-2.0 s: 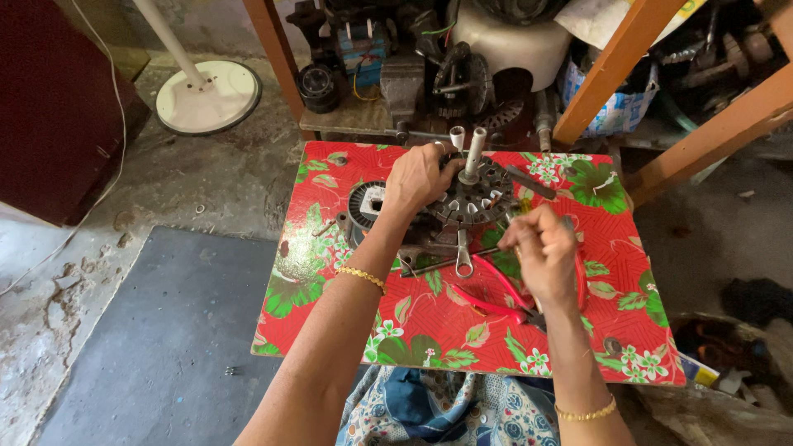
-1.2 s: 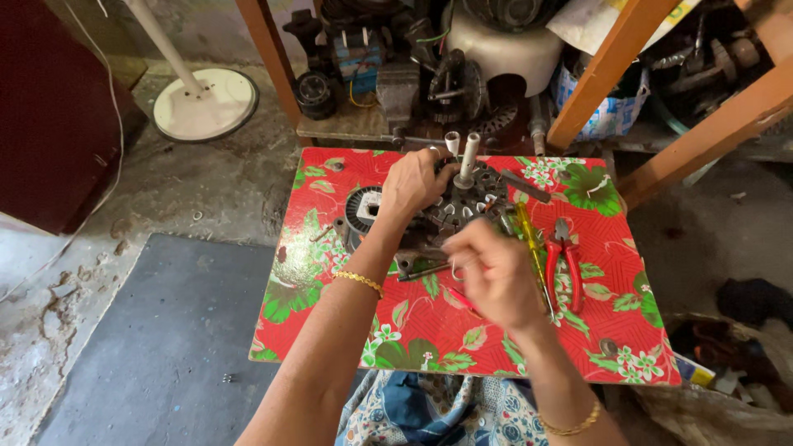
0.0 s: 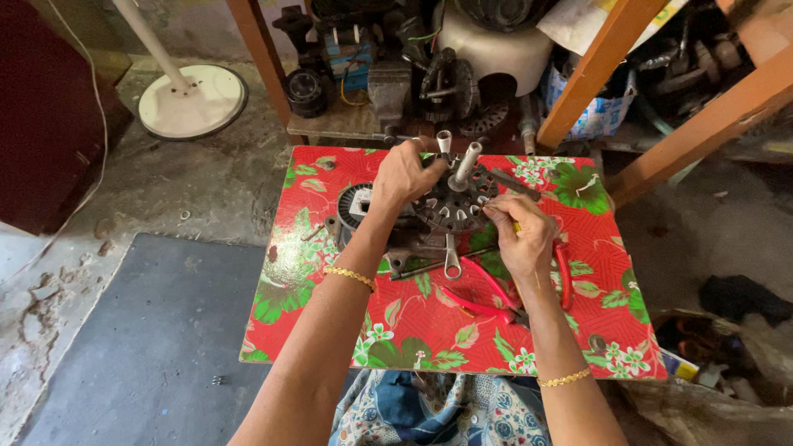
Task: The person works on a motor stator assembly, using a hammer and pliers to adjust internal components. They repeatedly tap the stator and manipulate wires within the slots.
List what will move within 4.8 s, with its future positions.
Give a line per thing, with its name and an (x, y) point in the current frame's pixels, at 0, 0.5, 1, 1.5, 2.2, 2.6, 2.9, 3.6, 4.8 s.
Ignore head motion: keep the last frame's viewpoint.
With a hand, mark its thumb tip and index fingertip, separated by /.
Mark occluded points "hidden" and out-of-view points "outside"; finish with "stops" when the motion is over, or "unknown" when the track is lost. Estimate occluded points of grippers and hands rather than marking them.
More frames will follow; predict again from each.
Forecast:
thin copper wire strand: (483, 208) (459, 218) (458, 210) (467, 212) (440, 248) (455, 248) (474, 236) (462, 263) (464, 238)
right hand: (491, 210)/(493, 205) (465, 221)/(470, 225) (486, 193)/(483, 206) (481, 195)/(483, 210) (442, 243)/(446, 249) (465, 241)/(462, 248) (485, 225)/(482, 237) (468, 256)/(469, 268) (472, 242)/(476, 255)

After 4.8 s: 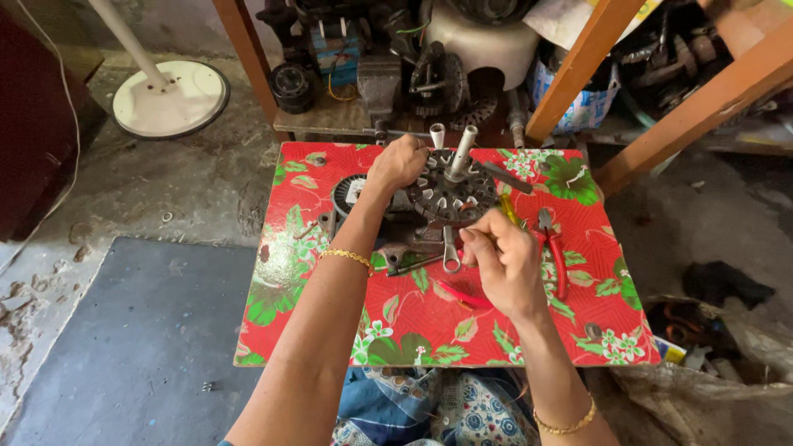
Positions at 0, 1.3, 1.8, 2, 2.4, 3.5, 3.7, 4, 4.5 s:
thin copper wire strand: (461, 230) (449, 229) (445, 229) (470, 227) (472, 219) (461, 236) (487, 223) (536, 198) (577, 213)
right hand: (470, 234)/(473, 247) (445, 227)/(465, 225) (443, 231)/(448, 233) (477, 231)/(470, 230) (480, 218)/(471, 226) (473, 232)/(465, 246) (485, 232)/(477, 245) (542, 206)/(536, 222) (581, 213)/(588, 216)

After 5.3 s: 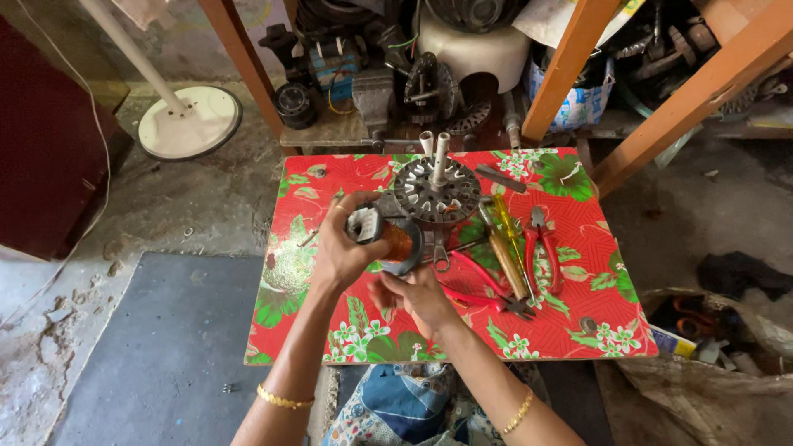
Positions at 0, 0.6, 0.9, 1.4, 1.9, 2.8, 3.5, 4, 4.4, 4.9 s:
spool of copper wire with black flanges: (385, 238) (425, 291) (407, 237) (419, 234) (405, 230) (360, 223) (342, 216) stops
thin copper wire strand: (499, 218) (446, 230) hidden hidden hidden (397, 251) (406, 256) (413, 260) (465, 219) (436, 218)
left hand: (381, 248)/(374, 198) (405, 269)/(417, 230) (423, 245)/(397, 200) (431, 244)/(416, 190) (413, 236)/(386, 193) (390, 220)/(358, 186) (424, 149)/(418, 149) (424, 155)/(415, 165) stops
right hand: (387, 278)/(384, 271) (450, 223)/(446, 234) (445, 280)/(435, 280) (450, 258)/(453, 262) (431, 278)/(434, 279) (410, 270)/(409, 267) (408, 266)/(413, 257) (419, 264)/(427, 257) (465, 223)/(468, 218) (441, 219)/(445, 211)

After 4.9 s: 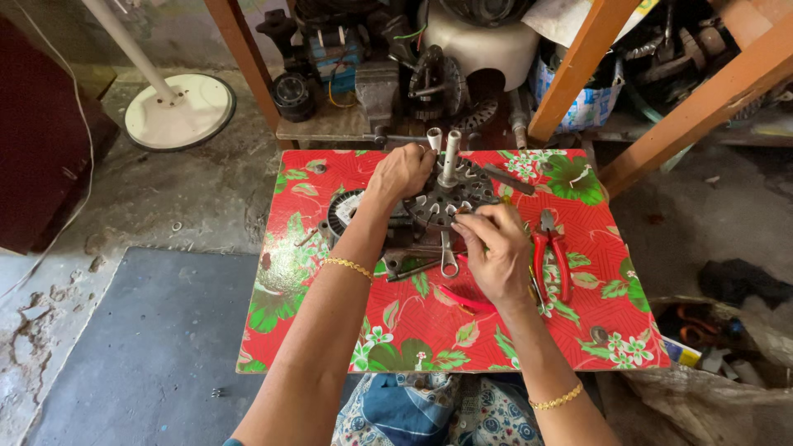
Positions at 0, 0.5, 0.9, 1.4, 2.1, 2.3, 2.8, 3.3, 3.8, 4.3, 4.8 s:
left hand: (433, 151)/(424, 159) (435, 153)/(428, 160) (435, 155)/(431, 160) (435, 153)/(431, 157) (432, 155)/(435, 151) (433, 154)/(433, 154) (432, 158)/(436, 152) (434, 152)/(432, 156) (427, 163)/(435, 152) (428, 153)/(419, 163) (440, 150)/(416, 176)

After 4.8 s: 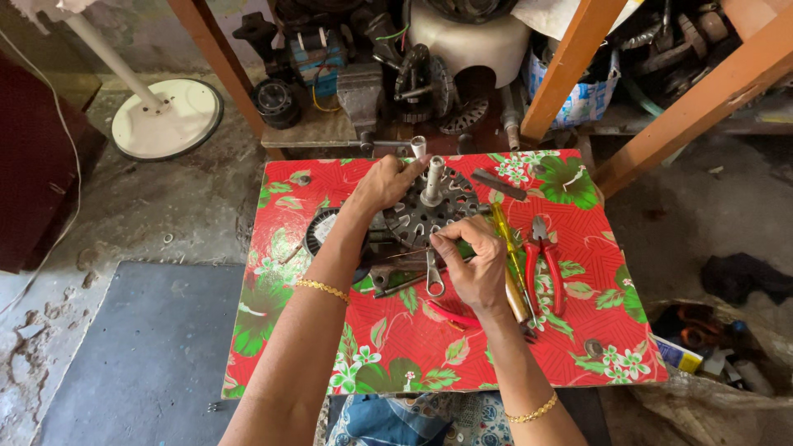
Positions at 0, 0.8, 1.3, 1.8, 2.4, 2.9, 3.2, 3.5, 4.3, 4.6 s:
left hand: (424, 160)/(401, 186) (421, 162)/(420, 163) (422, 157)/(412, 174) (422, 155)/(416, 178) (423, 159)/(414, 172) (421, 166)/(422, 162) (421, 167)/(411, 173) (419, 166)/(410, 172) (423, 164)/(407, 179) (423, 163)/(411, 185)
right hand: (434, 234)/(443, 240) (439, 236)/(443, 239) (443, 246)/(456, 224) (437, 241)/(458, 222) (432, 239)/(460, 211) (431, 245)/(459, 216) (433, 246)/(464, 211) (441, 250)/(460, 217) (454, 248)/(452, 225) (450, 246)/(450, 222)

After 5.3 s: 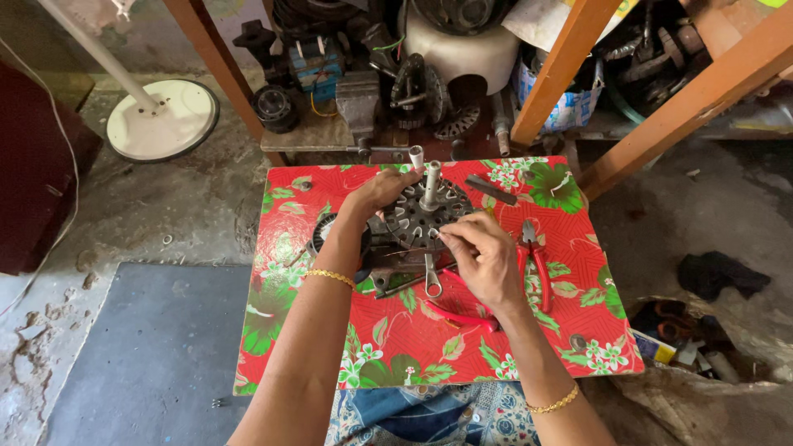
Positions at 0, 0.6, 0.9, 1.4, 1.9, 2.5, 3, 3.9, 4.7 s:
thin copper wire strand: (439, 233) (436, 234) (450, 240) (441, 274) (462, 226) (430, 247) (423, 249) (470, 213) (428, 242)
left hand: (422, 171)/(406, 183) (420, 169)/(407, 183) (419, 168)/(410, 183) (419, 169)/(411, 189) (421, 170)/(412, 190) (422, 170)/(415, 193) stops
right hand: (446, 235)/(446, 230) (448, 235)/(448, 230) (463, 240)/(460, 240) (449, 276)/(452, 280) (483, 235)/(484, 230) (438, 250)/(439, 240) (433, 251)/(437, 252) (490, 223)/(476, 214) (435, 247)/(434, 240)

